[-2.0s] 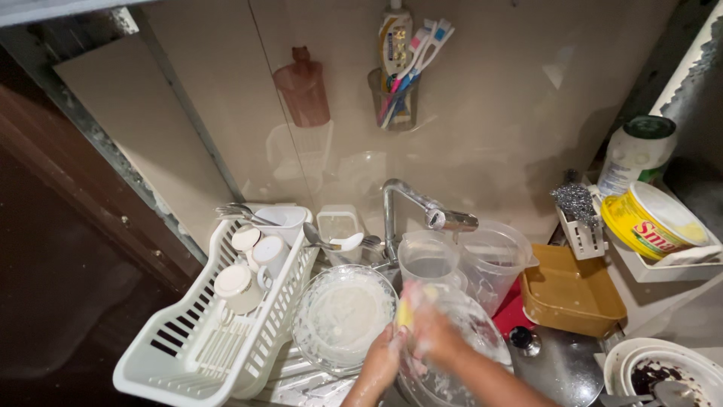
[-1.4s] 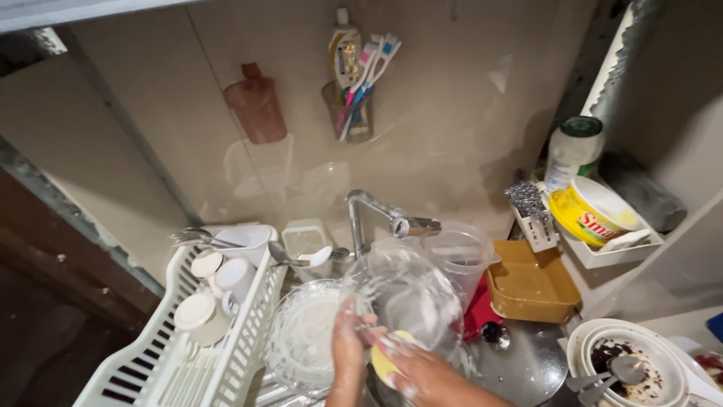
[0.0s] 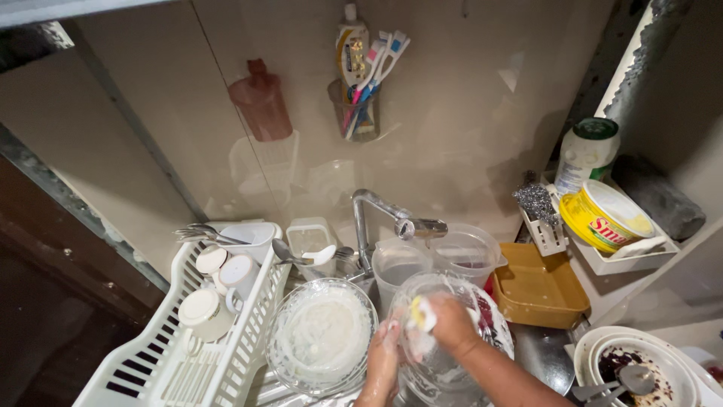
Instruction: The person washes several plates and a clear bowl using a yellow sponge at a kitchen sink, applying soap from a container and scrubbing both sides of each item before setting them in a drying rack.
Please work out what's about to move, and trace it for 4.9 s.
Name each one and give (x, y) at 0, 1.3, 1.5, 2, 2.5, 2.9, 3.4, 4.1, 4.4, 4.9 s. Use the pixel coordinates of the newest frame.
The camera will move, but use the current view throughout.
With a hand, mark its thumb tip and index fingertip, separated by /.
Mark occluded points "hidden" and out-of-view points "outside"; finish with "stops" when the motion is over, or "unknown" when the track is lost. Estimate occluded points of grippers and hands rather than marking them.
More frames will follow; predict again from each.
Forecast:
yellow sponge: (419, 313) (473, 317) (509, 305) (419, 313) (410, 323) (418, 310) (427, 295) (411, 293) (439, 279) (455, 281)
clear glass plate: (450, 339) (435, 314) (445, 316) (438, 326) (421, 313) (449, 318) (393, 332) (385, 325) (405, 311) (419, 313)
left hand: (395, 323)/(403, 315) (383, 301)/(397, 299) (381, 309)/(394, 309) (396, 316)/(410, 316) (373, 309)/(390, 314) (399, 330)/(404, 341) (326, 332)/(329, 304) (283, 353)/(268, 348) (302, 363)/(290, 360) (294, 363)/(285, 362)
right hand: (422, 316)/(423, 306) (462, 336)/(448, 311) (498, 311)/(485, 292) (416, 334)/(421, 292) (406, 349)/(406, 323) (498, 300)/(479, 295) (449, 295)/(440, 284) (424, 303)/(416, 301) (449, 292)/(441, 287) (463, 291)/(457, 278)

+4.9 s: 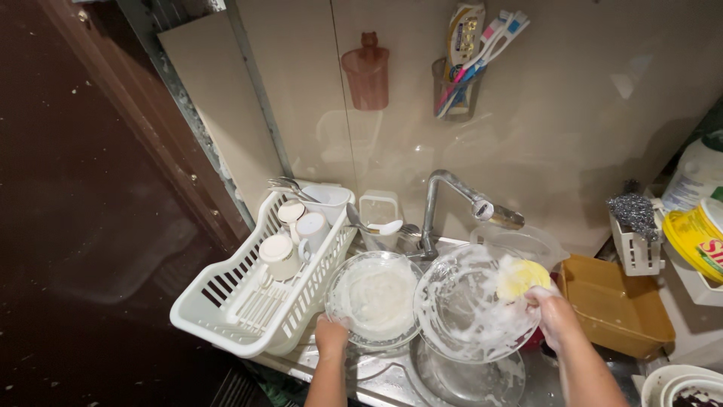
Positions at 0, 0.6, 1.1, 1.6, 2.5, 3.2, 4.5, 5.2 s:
yellow sponge: (523, 280) (518, 280) (523, 282) (447, 292) (490, 289) (521, 274) (430, 306) (428, 302)
clear glass plate: (477, 303) (473, 305) (478, 303) (396, 300) (442, 303) (475, 297) (380, 301) (377, 305)
left hand: (347, 318)/(338, 315) (346, 319)/(339, 318) (351, 312)/(345, 311) (348, 304)/(340, 299) (348, 318)/(338, 299) (340, 315)/(331, 297) (339, 307)/(333, 292) (335, 310)/(336, 312)
right hand: (529, 292)/(525, 279) (523, 291)/(518, 279) (528, 290)/(523, 290) (449, 300)/(446, 295) (494, 298)/(487, 294) (519, 287)/(524, 269) (435, 314)/(436, 291) (431, 309)/(430, 290)

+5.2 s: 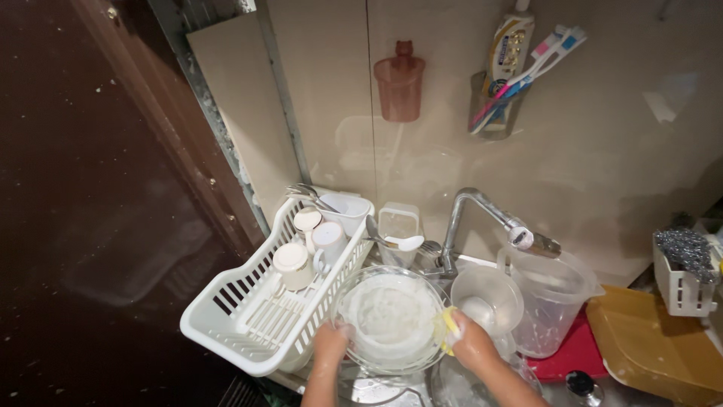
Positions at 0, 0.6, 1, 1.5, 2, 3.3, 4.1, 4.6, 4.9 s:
yellow sponge: (447, 329) (446, 323) (447, 338) (481, 309) (525, 400) (535, 404) outside outside outside
clear glass plate: hidden hidden hidden (486, 391) (486, 391) (490, 390) (502, 391) (534, 402) (626, 392)
left hand: (349, 330)/(349, 332) (360, 332)/(343, 328) (354, 329)/(337, 318) (372, 337)/(358, 309) (480, 389)/(479, 379) (474, 372)/(461, 364) (471, 365)/(463, 364) (481, 377)/(482, 383) (516, 381)/(527, 387)
right hand: (451, 337)/(450, 316) (451, 331)/(451, 309) (449, 340)/(443, 324) (490, 313)/(483, 301) (531, 385)/(524, 372) (530, 378)/(545, 376) (549, 402)/(553, 405) (571, 383)/(577, 376) (681, 382)/(688, 375)

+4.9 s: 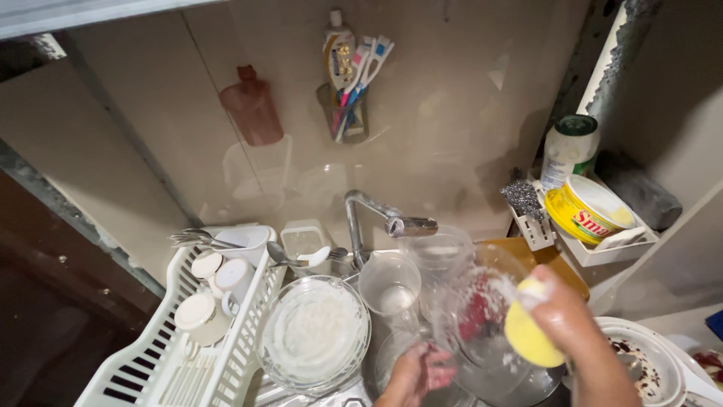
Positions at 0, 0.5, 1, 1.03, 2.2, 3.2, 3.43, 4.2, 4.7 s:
yellow sponge: (531, 328) (479, 309) (394, 339) (402, 341) (388, 319) (398, 338) (450, 285) (399, 306) (438, 292)
clear glass plate: (488, 322) (419, 319) (419, 323) (418, 324) (408, 302) (406, 298) (408, 299) (415, 303) (402, 297)
left hand: (427, 344)/(438, 345) (366, 327)/(369, 314) (362, 322)/(367, 310) (361, 323)/(366, 312) (355, 301)/(362, 292) (349, 293)/(361, 292) (356, 297)/(367, 296) (361, 298)/(369, 291) (347, 299)/(356, 288)
right hand: (524, 299)/(528, 291) (479, 279)/(480, 271) (398, 367)/(391, 332) (405, 359)/(401, 322) (397, 336)/(391, 318) (399, 363)/(390, 337) (438, 303)/(433, 280) (400, 336)/(390, 311) (430, 316)/(425, 299)

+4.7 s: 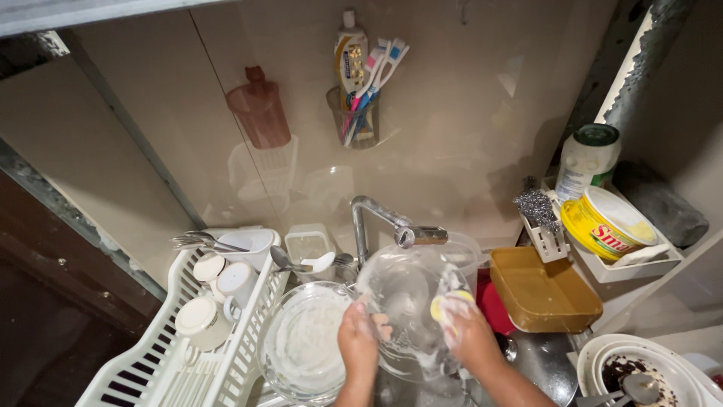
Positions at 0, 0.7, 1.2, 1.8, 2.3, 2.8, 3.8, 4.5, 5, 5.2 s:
yellow sponge: (452, 305) (447, 305) (446, 277) (445, 346) (502, 299) (426, 297) (424, 315) (372, 331) (420, 327) (438, 350)
clear glass plate: (416, 311) (424, 316) (451, 332) (425, 327) (445, 334) (449, 348) (378, 346) (317, 337) stops
left hand: (358, 309)/(368, 298) (366, 315)/(376, 305) (391, 319)/(403, 314) (381, 300)/(400, 298) (386, 319)/(397, 333) (391, 336)/(405, 346) (311, 350)/(308, 325) (277, 368)/(255, 348) (392, 364)/(395, 355) (408, 374)/(404, 365)
right hand: (443, 329)/(439, 312) (444, 317)/(441, 296) (431, 305)/(443, 280) (456, 371)/(438, 337) (499, 314)/(501, 295) (411, 310)/(417, 295) (437, 309)/(423, 294) (378, 334)/(373, 319) (431, 329)/(428, 327) (446, 344)/(442, 339)

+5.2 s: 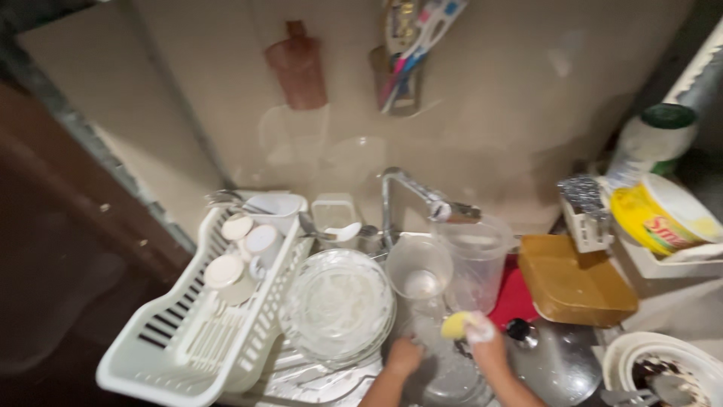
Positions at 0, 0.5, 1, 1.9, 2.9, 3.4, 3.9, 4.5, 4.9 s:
yellow sponge: (458, 326) (442, 351) (460, 329) (471, 346) (498, 314) (685, 187) (698, 172) (489, 254) (445, 269)
clear glass plate: (443, 362) (448, 360) (461, 351) (460, 370) (461, 365) (505, 323) (522, 311) (501, 314) (490, 310)
small clear plastic jug: (419, 269) (419, 269) (419, 269) (432, 310) (429, 266) stops
left hand: (424, 345)/(421, 336) (428, 339)/(425, 338) (428, 334)/(425, 336) (426, 326)/(429, 331) (402, 342)/(409, 318) (441, 317)/(437, 281) (452, 306)/(447, 277) (445, 311)/(437, 276) (440, 324)/(429, 281)
right hand: (467, 321)/(463, 315) (449, 348)/(434, 311) (462, 325)/(458, 292) (476, 352)/(472, 343) (500, 330)/(500, 309) (692, 194)/(695, 180) (722, 175)/outside (478, 264)/(485, 251) (457, 275)/(458, 254)

